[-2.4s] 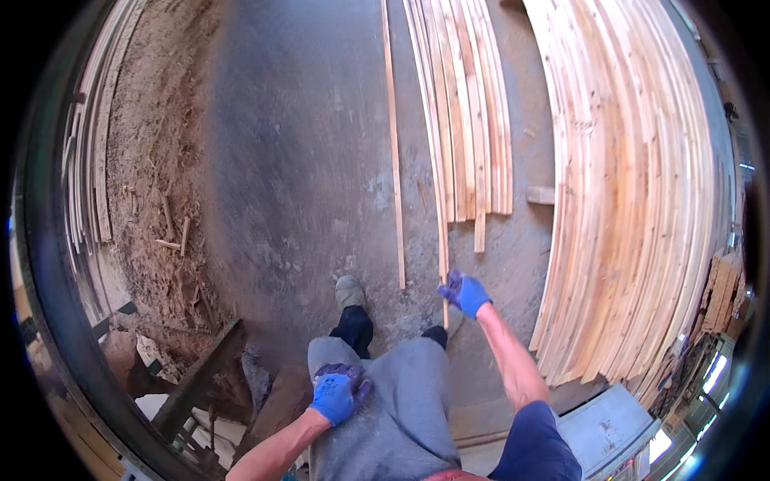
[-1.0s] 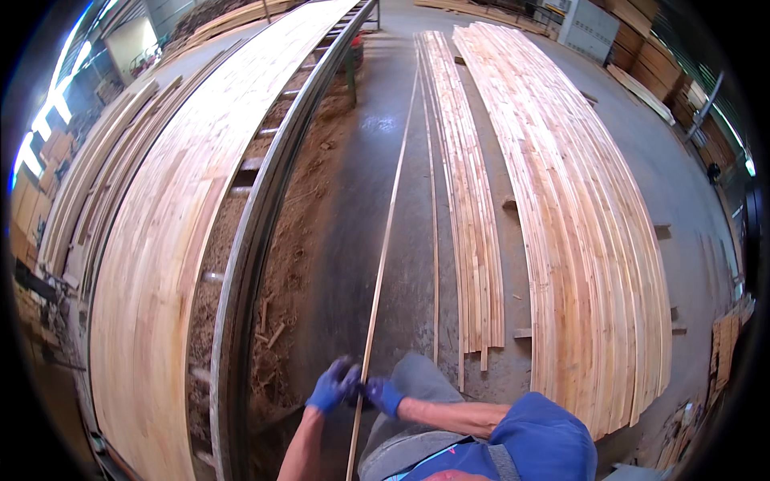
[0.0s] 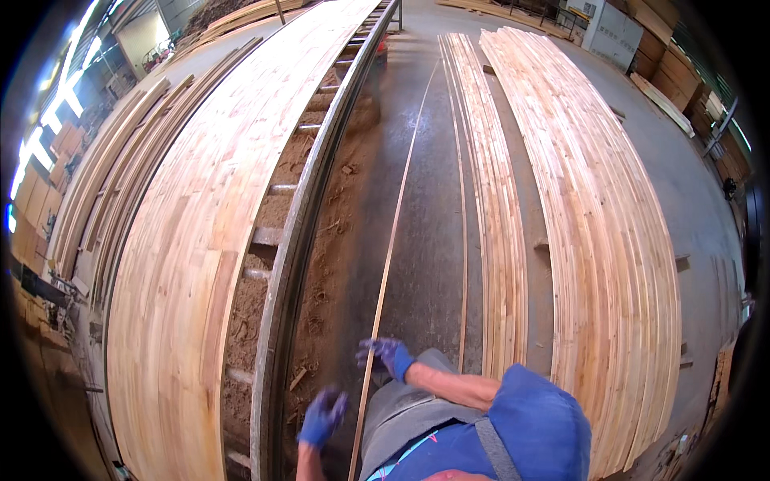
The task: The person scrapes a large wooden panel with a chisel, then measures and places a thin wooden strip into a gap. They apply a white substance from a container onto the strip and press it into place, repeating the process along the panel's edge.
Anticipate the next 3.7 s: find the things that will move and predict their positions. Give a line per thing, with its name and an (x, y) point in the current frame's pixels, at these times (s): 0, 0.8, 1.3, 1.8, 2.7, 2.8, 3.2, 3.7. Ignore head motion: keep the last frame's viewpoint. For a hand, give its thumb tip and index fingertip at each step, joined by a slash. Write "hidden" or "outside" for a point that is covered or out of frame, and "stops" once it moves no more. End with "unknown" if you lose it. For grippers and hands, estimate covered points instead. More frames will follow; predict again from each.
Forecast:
long thin wooden strip: (402, 186) (418, 149) (384, 110) (335, 172) (315, 141) (322, 116) (289, 113) (361, 66)
left hand: (349, 401)/(342, 389) (357, 371)/(348, 361) (309, 335)/(301, 315) (282, 252)/(278, 252) (243, 161)/(236, 162) (234, 144)/(227, 144) (241, 87)/(234, 93) (338, 11)/(333, 12)
right hand: (372, 343)/(364, 343) (414, 178)/(398, 180) (377, 95)/(360, 99) (327, 77)/(318, 82) (333, 42)/(329, 45) (342, 23)/(334, 25) outside outside

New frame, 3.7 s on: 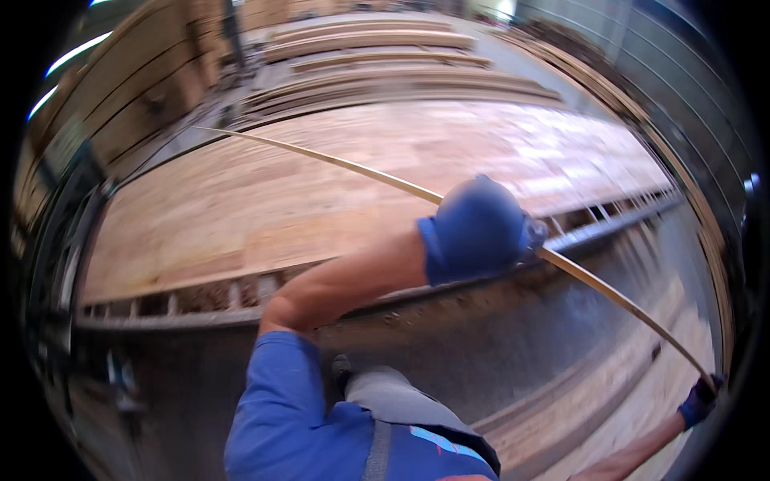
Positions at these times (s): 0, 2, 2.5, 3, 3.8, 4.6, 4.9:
long thin wooden strip: (556, 259) (615, 128) (580, 173) (579, 210) (526, 239) (400, 254) (277, 277)

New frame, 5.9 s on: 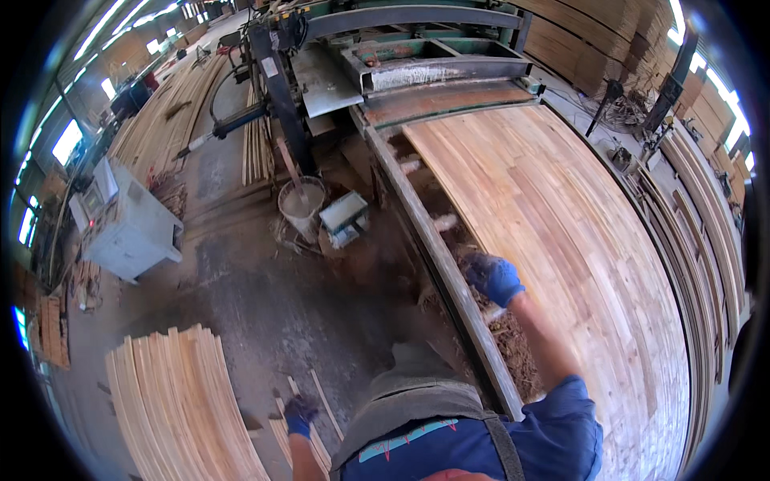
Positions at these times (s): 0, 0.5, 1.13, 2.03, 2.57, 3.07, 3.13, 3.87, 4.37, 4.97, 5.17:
orange tape measure with yellow blade: (372, 63) (372, 63) (383, 96) (407, 172) (428, 338) (461, 371) (456, 381) (521, 300) (582, 247) (589, 240) (555, 249)
left hand: (306, 393)/(313, 389) (300, 337)/(306, 339) (307, 312)/(312, 315) (398, 163)/(400, 172) (431, 327)/(423, 328) (489, 302)/(475, 310) (500, 257)/(486, 269) (490, 250)/(485, 271) (484, 261)/(482, 281) (483, 259)/(480, 275) (480, 257)/(477, 273)
right hand: (480, 272)/(479, 263) (420, 68)/(422, 68) (384, 69)/(387, 68) (404, 178)/(422, 147) (416, 339)/(436, 332) (438, 379)/(459, 370) (430, 390)/(449, 381) (502, 337)/(512, 340) (581, 256)/(576, 260) (583, 252)/(583, 255) (546, 269)/(543, 276)

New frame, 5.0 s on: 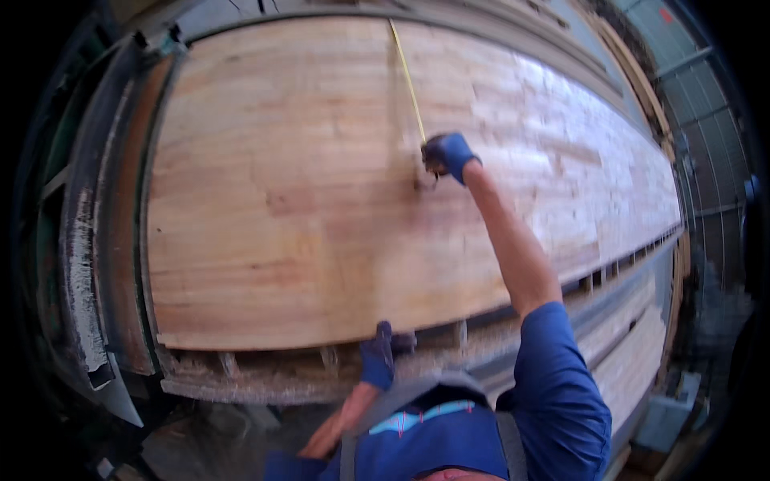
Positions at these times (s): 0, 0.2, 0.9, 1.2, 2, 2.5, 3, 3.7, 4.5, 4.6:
orange tape measure with yellow blade: (430, 154) (447, 257) (442, 340) (443, 339) (465, 325) (393, 355) (235, 391) (229, 371) hidden hidden
left hand: (383, 321)/(398, 326) (375, 320)/(389, 323) (368, 312)/(385, 317) (369, 309)/(387, 316) (385, 299)/(400, 301) (393, 359)/(384, 347) (227, 382)/(237, 371) (222, 366)/(225, 351) (64, 350)/(54, 341) (82, 350)/(72, 338)
right hand: (425, 162)/(428, 162) (443, 258)/(442, 256) (442, 339)/(443, 330) (441, 339)/(445, 326) (462, 325)/(454, 309) (389, 360)/(379, 333) (244, 402)/(204, 385) (230, 386)/(209, 364) (406, 315)/(394, 319) (398, 322)/(390, 325)

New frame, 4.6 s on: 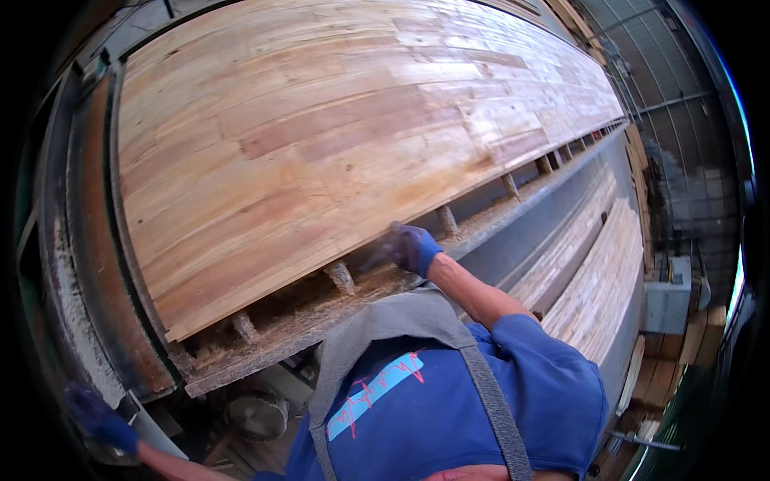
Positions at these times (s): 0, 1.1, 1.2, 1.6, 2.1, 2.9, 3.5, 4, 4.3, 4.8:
long thin wooden strip: (529, 160) (611, 139) (607, 138) (574, 137) (473, 290) stops
teal glue applicator box with handle: (289, 382) (289, 382) (289, 382) (289, 382) (289, 382) (286, 374) (255, 382) (247, 226) (139, 288) (106, 306)
left hand: (96, 395)/(82, 388) (308, 276)/(308, 247) (296, 283)/(293, 259) (297, 261)/(291, 247) (371, 309)/(350, 300) (454, 391)/(455, 385) (374, 392)/(375, 386) (407, 362)/(410, 358) (388, 376)/(390, 370) (326, 368)/(303, 365)
right hand: (389, 229)/(383, 236) (545, 139)/(537, 133) (524, 141)/(517, 136) (479, 159)/(471, 158) (406, 220)/(392, 214) (304, 365)/(301, 355) (297, 357)/(287, 351) (275, 215)/(289, 208) (162, 282)/(179, 269) (128, 302)/(139, 289)

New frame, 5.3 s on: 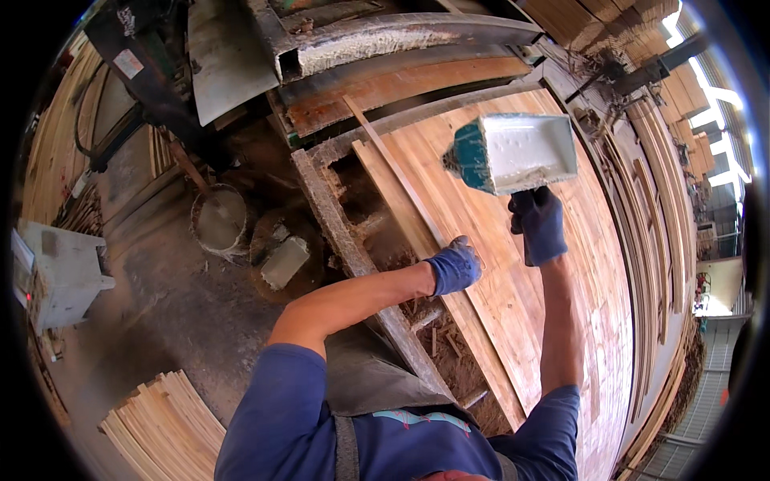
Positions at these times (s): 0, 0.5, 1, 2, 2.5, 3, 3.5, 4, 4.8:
long thin wooden strip: (511, 379) (501, 364) (501, 365) (511, 388) (520, 375) stops
teal glue applicator box with handle: (515, 154) (442, 160) (404, 95) (415, 170) (522, 370) (551, 452) outside outside outside
left hand: (468, 272)/(466, 272) (487, 309)/(486, 310) (492, 308)/(490, 307) (489, 305)/(488, 302) (481, 453)/(485, 447) (414, 474)/(415, 468) outside outside outside
right hand: (518, 184)/(513, 194) (448, 188)/(450, 199) (407, 123)/(414, 137) (423, 199)/(427, 200) (516, 377)/(517, 368) (543, 450)/(544, 443) outside outside outside

